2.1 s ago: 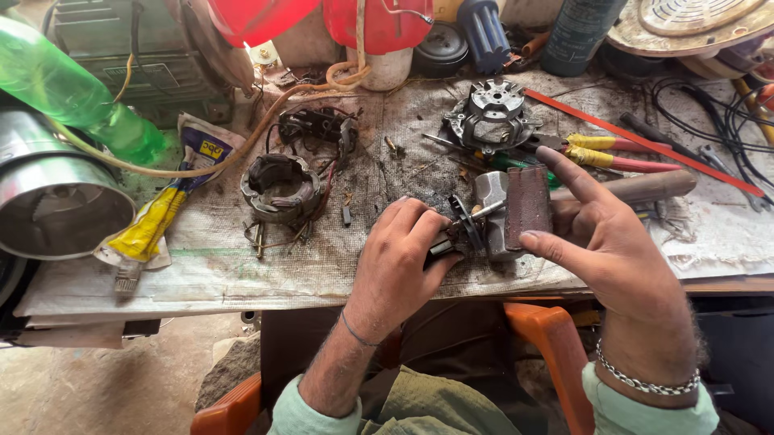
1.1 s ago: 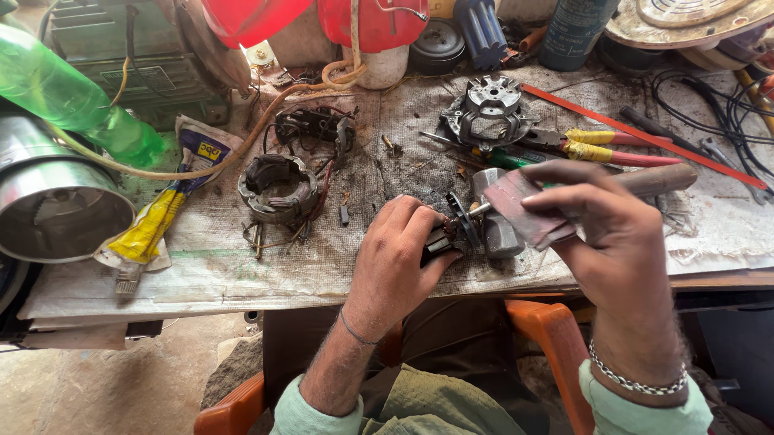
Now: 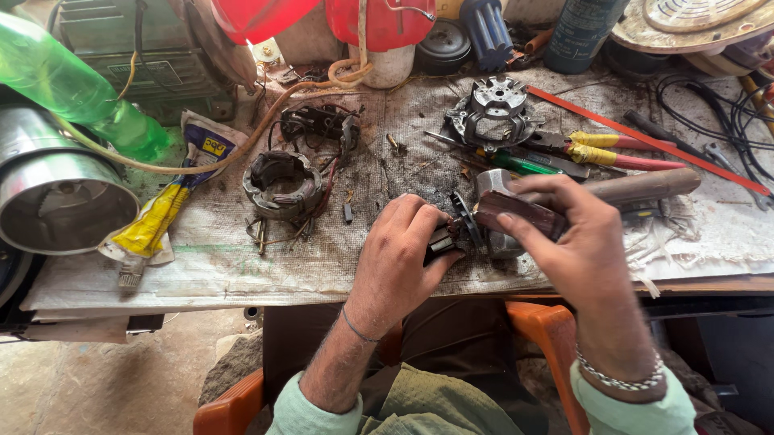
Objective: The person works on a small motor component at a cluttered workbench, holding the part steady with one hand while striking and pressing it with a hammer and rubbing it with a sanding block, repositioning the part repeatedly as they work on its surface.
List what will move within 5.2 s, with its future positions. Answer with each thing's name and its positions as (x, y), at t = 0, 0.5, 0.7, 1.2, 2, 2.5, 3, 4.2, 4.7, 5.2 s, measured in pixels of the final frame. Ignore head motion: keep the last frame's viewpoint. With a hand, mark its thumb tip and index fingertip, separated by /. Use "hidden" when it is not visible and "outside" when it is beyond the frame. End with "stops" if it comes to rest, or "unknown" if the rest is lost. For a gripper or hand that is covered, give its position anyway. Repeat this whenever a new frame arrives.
small motor rotor with black fan and shaft: (451, 230) (451, 245) (456, 249) (510, 248) (507, 268) (508, 251) (526, 257) (668, 175) (721, 229) (652, 247)
folded reddish-brown sandpaper: (518, 214) (507, 227) (508, 234) (568, 236) (598, 251) (596, 211) (591, 248) (766, 174) outside (735, 235)
steel hammer with wooden handle: (585, 195) (585, 195) (585, 195) (585, 195) (585, 195) (585, 195) (585, 195) outside outside (681, 230)
left hand: (455, 257)/(442, 224) (456, 272)/(441, 243) (465, 272)/(451, 243) (515, 273)/(503, 242) (512, 293)/(501, 263) (510, 275)/(498, 245) (531, 279)/(516, 233) (667, 194)/(661, 147) (720, 255)/(717, 198) (656, 276)/(644, 221)
right hand: (508, 220)/(517, 192) (501, 222)/(508, 207) (494, 237)/(506, 217) (552, 236)/(561, 214) (615, 234)/(579, 217) (593, 207)/(596, 178) (570, 236)/(577, 218) (725, 209)/(770, 135) outside (710, 237)/(714, 213)

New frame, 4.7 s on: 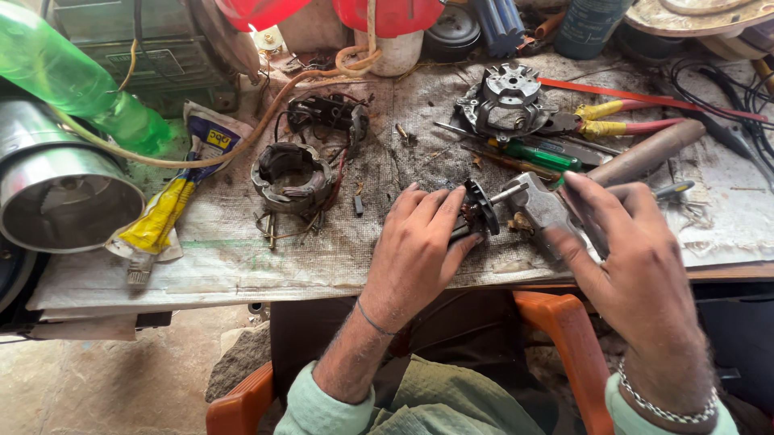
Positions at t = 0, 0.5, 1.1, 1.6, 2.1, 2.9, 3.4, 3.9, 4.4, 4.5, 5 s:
small motor rotor with black fan and shaft: (464, 217) (400, 235) (340, 284) (363, 340) (422, 364) (440, 427) outside outside outside outside outside
folded reddish-brown sandpaper: (580, 215) (455, 223) (400, 261) (425, 319) (482, 340) (498, 417) outside outside outside outside outside
steel hammer with wooden handle: (614, 173) (615, 230) stops
left hand: (469, 242)/(456, 187) (405, 263)/(390, 210) (348, 311)/(333, 258) (373, 371)/(350, 315) (429, 394)/(408, 341) outside/(428, 410) outside outside outside outside outside
right hand: (555, 233)/(573, 179) (437, 224)/(438, 202) (390, 272)/(386, 246) (412, 333)/(420, 303) (475, 349)/(481, 321) outside/(492, 390) outside/(467, 425) outside outside outside outside

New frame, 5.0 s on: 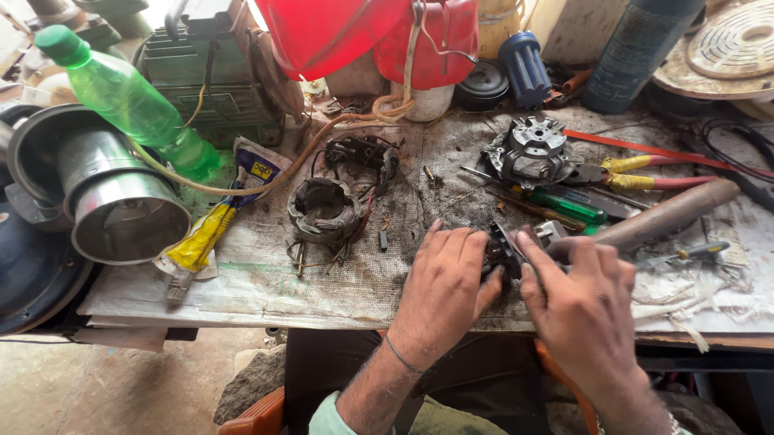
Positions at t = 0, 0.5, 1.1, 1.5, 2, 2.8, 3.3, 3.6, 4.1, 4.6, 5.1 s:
small motor rotor with black fan and shaft: (491, 255) (481, 224) (469, 186) (467, 200) (466, 216) (471, 225) (470, 226) (470, 224) (462, 222) (454, 216) (448, 215)
folded reddish-brown sandpaper: (527, 247) (522, 217) (504, 179) (505, 191) (512, 203) (510, 214) (510, 221) (513, 214) (510, 213) (504, 204) (486, 209)
left hand: (498, 276)/(484, 235) (487, 238)/(474, 204) (475, 203)/(462, 169) (474, 218)/(458, 183) (475, 235)/(459, 199) (481, 247)/(463, 207) (478, 250)/(461, 206) (476, 248)/(461, 206) (466, 251)/(452, 200) (461, 240)/(445, 197) (454, 235)/(439, 194)
right hand: (528, 266)/(528, 230) (520, 229)/(521, 198) (507, 211)/(501, 169) (505, 216)/(502, 176) (507, 234)/(502, 192) (507, 244)/(505, 202) (508, 242)/(503, 205) (508, 241)/(508, 201) (500, 237)/(501, 202) (491, 231)/(492, 194) (482, 234)/(484, 193)

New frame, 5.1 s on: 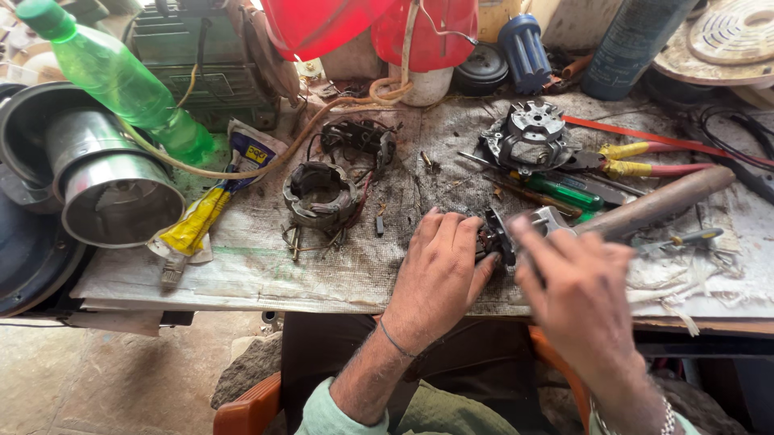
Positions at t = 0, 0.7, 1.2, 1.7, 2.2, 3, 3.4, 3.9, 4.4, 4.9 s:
small motor rotor with black fan and shaft: (485, 242) (476, 242) (469, 244) (461, 246) stops
folded reddish-brown sandpaper: (524, 236) (516, 234) (506, 239) (501, 242) (498, 236) (522, 220) (500, 233) (510, 233) (521, 224) (524, 225)
left hand: (491, 262)/(476, 220) (482, 262)/(467, 219) (475, 262)/(458, 221) (462, 274)/(449, 220) (458, 269)/(443, 216) stops
right hand: (519, 262)/(522, 219) (516, 257)/(515, 217) (504, 259)/(504, 218) (496, 262)/(495, 221) (496, 260)/(495, 216) (501, 251)/(505, 211) (494, 255)/(495, 210) (496, 261)/(501, 215) (501, 254)/(504, 211) (502, 257)/(506, 215)

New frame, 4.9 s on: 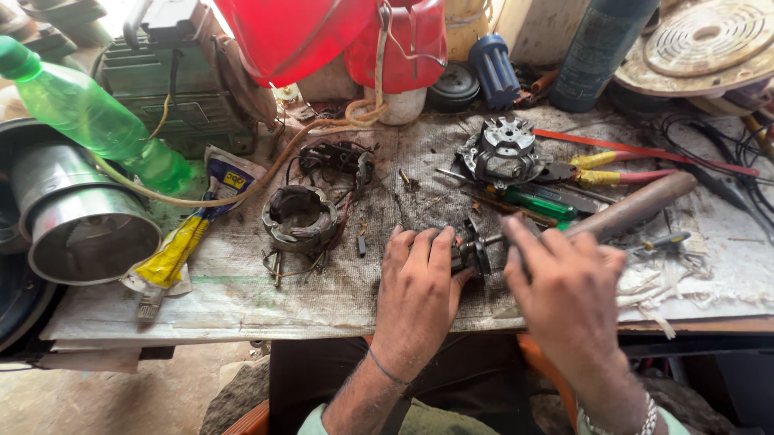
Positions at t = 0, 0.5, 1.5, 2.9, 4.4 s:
small motor rotor with black fan and shaft: (461, 251) (463, 261) (459, 272) (446, 276) (448, 283)
folded reddish-brown sandpaper: (519, 233) (510, 249) (497, 270) (491, 271) (492, 283)
left hand: (463, 275)/(448, 227) (459, 282)/(450, 235) (459, 292)/(446, 244) (452, 290)/(432, 247) (461, 303)/(433, 259)
right hand: (502, 264)/(503, 225) (497, 283)/(501, 234) (495, 293)/(495, 244) (480, 302)/(482, 248) (490, 307)/(488, 259)

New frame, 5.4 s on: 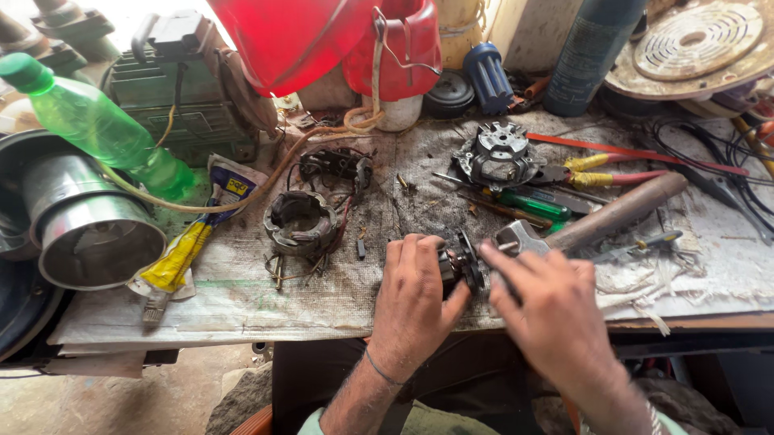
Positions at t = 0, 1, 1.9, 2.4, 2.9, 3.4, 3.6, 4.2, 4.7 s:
folded reddish-brown sandpaper: (496, 261) (492, 261) (500, 252) (503, 254) (507, 254) (506, 252) (509, 247) stops
left hand: (464, 280)/(438, 241) (455, 287)/(439, 245) (460, 283)/(440, 242) (464, 285)/(442, 245) (465, 285)/(441, 238) (467, 284)/(426, 221) (472, 283)/(423, 218) (471, 279)/(426, 216) (466, 279)/(436, 232)
right hand: (489, 284)/(487, 239) (485, 281)/(486, 236) (489, 279)/(492, 236) (496, 283)/(498, 238) (498, 283)/(499, 236) (500, 281)/(501, 235) (501, 277)/(502, 233) (499, 274)/(501, 233) (502, 269)/(503, 228)

